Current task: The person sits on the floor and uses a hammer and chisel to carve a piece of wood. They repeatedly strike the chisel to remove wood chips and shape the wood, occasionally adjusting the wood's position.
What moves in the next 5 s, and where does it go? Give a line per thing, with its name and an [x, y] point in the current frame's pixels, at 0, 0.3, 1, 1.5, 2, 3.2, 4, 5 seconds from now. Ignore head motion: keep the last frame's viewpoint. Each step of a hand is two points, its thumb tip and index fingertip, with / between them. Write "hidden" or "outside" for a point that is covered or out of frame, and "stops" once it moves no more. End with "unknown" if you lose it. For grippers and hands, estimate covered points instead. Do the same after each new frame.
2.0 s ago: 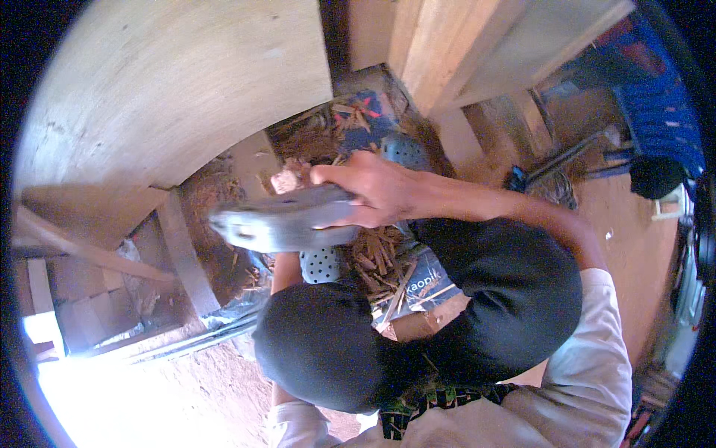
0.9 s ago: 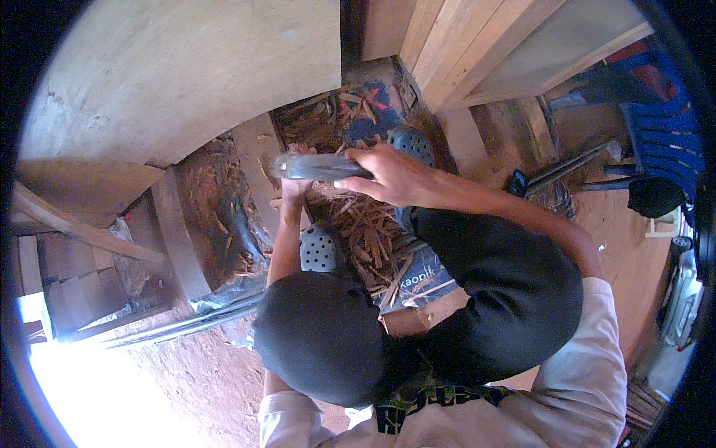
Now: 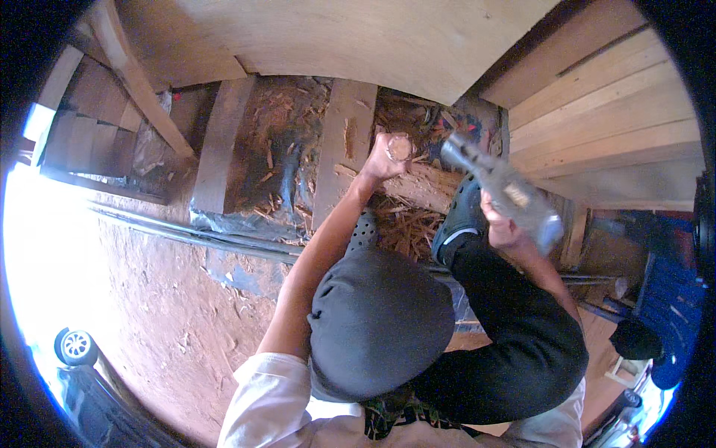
steel claw hammer: [501, 196] [474, 159] [508, 183] [497, 163] [470, 178] [472, 173] [471, 178] [474, 183]
wooden-handled chisel: [397, 150] [400, 151] [404, 153] [399, 174] [402, 194] [398, 190] [411, 197] [402, 195]
left hand: [409, 157]/[403, 157] [408, 159]/[401, 156] [410, 162]/[404, 156] [409, 178]/[406, 172] [411, 205]/[413, 194] [409, 200]/[412, 190] [419, 210]/[430, 200] [415, 198]/[411, 192]
right hand: [464, 195]/[460, 179] [471, 178]/[471, 175] [471, 195]/[469, 182] [492, 175]/[491, 193] [470, 191]/[473, 205] [473, 190]/[478, 204] [471, 190]/[477, 206] [471, 190]/[472, 205]

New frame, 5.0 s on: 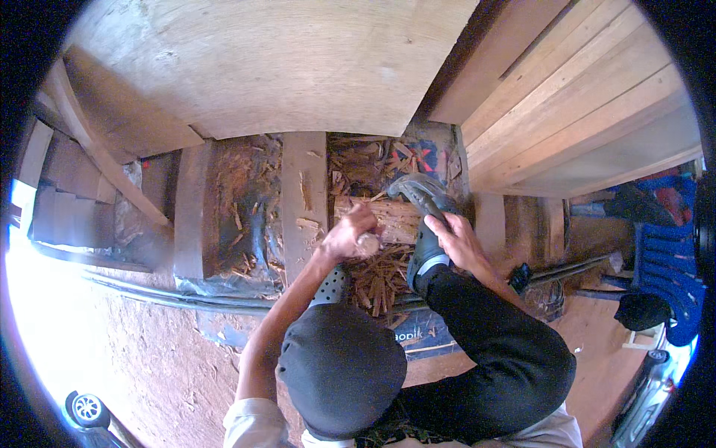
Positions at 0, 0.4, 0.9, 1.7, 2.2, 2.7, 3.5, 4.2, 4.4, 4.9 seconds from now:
steel claw hammer: [431, 209] [430, 207] [427, 208] [416, 208] [405, 243] [422, 235] [422, 239] [436, 223] stops
wooden-handled chisel: [365, 234] [363, 236] [362, 225] [344, 209] [352, 208] [352, 205] [337, 211] [317, 197] [317, 176] [215, 169]
left hand: [378, 234]/[373, 229] [381, 242]/[373, 237] [374, 232]/[371, 221] [360, 205]/[353, 205] [365, 211]/[358, 208] [366, 212]/[360, 202] [349, 201]/[343, 202] [339, 186]/[334, 195] [338, 165]/[328, 173] [287, 156]/[268, 181]
right hand: [428, 217]/[434, 230] [429, 217]/[433, 225] [428, 218]/[433, 226] [420, 240]/[418, 227] [405, 253]/[409, 228] [408, 224]/[407, 214] [429, 254]/[431, 237] [435, 241]/[441, 229] [439, 235]/[442, 230] [433, 233]/[438, 228]

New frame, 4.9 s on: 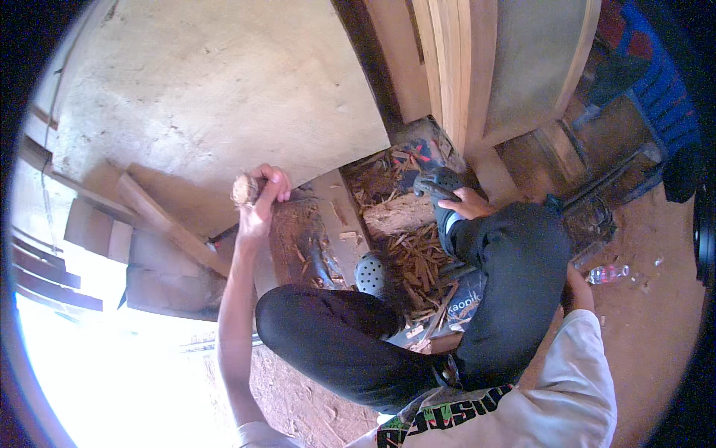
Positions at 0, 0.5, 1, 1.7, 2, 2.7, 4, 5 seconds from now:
steel claw hammer: [442, 194] [441, 203] [453, 208] [475, 133] [452, 144] [459, 243] [417, 233] [427, 225]
wooden-handled chisel: [253, 189] [356, 179] [362, 202] [368, 222] [380, 208] [388, 207] stops
left hand: [281, 174]/[279, 188] [384, 176]/[376, 186] [382, 193]/[377, 201] [377, 206]/[378, 214] [389, 196]/[386, 208] [396, 201]/[392, 204] stops
right hand: [441, 204]/[449, 201] [450, 218]/[448, 212] [459, 227]/[460, 215] [469, 145]/[488, 149] [451, 164]/[459, 176] [415, 255]/[419, 246] [409, 242]/[419, 232] [418, 249]/[424, 239]

